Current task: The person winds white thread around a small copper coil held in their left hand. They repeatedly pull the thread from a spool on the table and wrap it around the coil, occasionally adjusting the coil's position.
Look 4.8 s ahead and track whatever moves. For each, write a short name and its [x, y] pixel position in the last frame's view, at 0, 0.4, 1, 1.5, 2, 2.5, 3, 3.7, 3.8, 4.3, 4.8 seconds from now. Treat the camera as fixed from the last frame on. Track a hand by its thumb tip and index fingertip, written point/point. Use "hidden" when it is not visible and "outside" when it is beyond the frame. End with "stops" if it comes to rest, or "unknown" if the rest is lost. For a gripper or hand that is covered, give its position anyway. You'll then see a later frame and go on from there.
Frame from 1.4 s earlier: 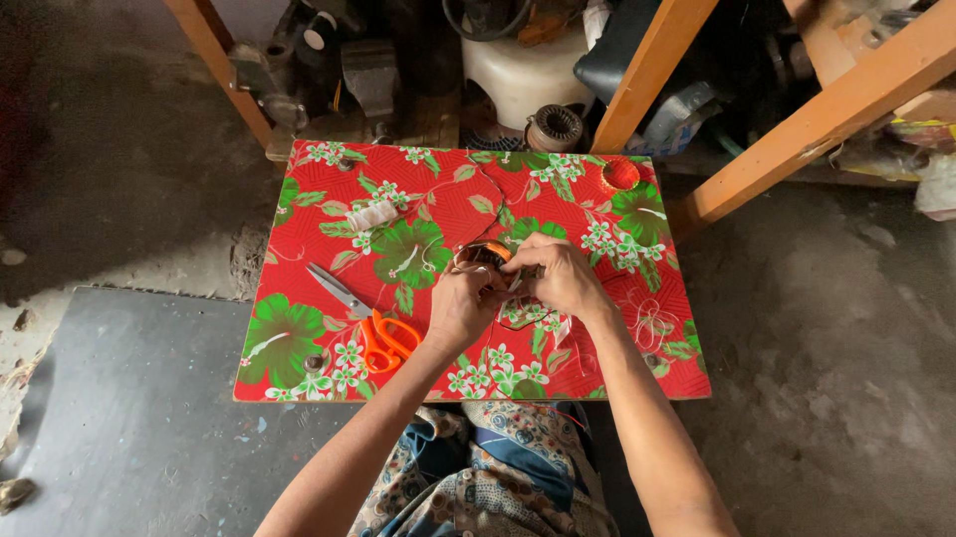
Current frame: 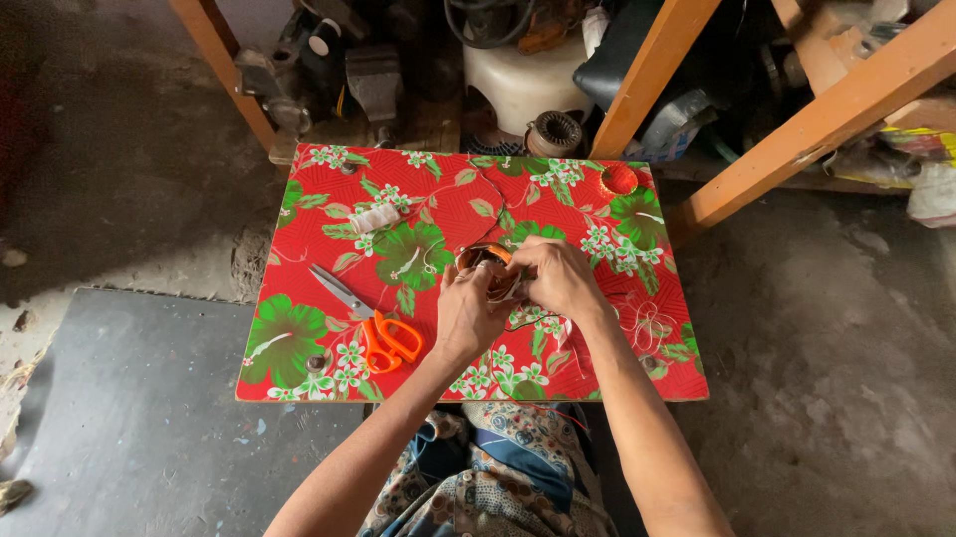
white thread strand: [481, 270] [476, 273] [477, 285] [483, 292] [482, 291] [504, 297] [504, 303] [511, 291] [512, 290] [516, 290] [530, 303]
left hand: [517, 298]/[502, 277] [492, 311]/[493, 269] [495, 307]/[501, 285] [499, 302]/[503, 276] [505, 301]/[501, 277] [473, 305]/[497, 286] [518, 298]/[503, 292] [516, 297]/[494, 279] [514, 298]/[496, 278] [519, 298]/[499, 278] [503, 302]/[491, 284]
right hand: [528, 284]/[509, 268] [516, 291]/[510, 271] [514, 292]/[509, 272] [521, 287]/[509, 272] [520, 288]/[509, 272] [517, 290]/[510, 272] [519, 288]/[510, 270] [523, 291]/[512, 273] [522, 293]/[513, 273] [524, 293]/[514, 272] [579, 283]/[581, 272]

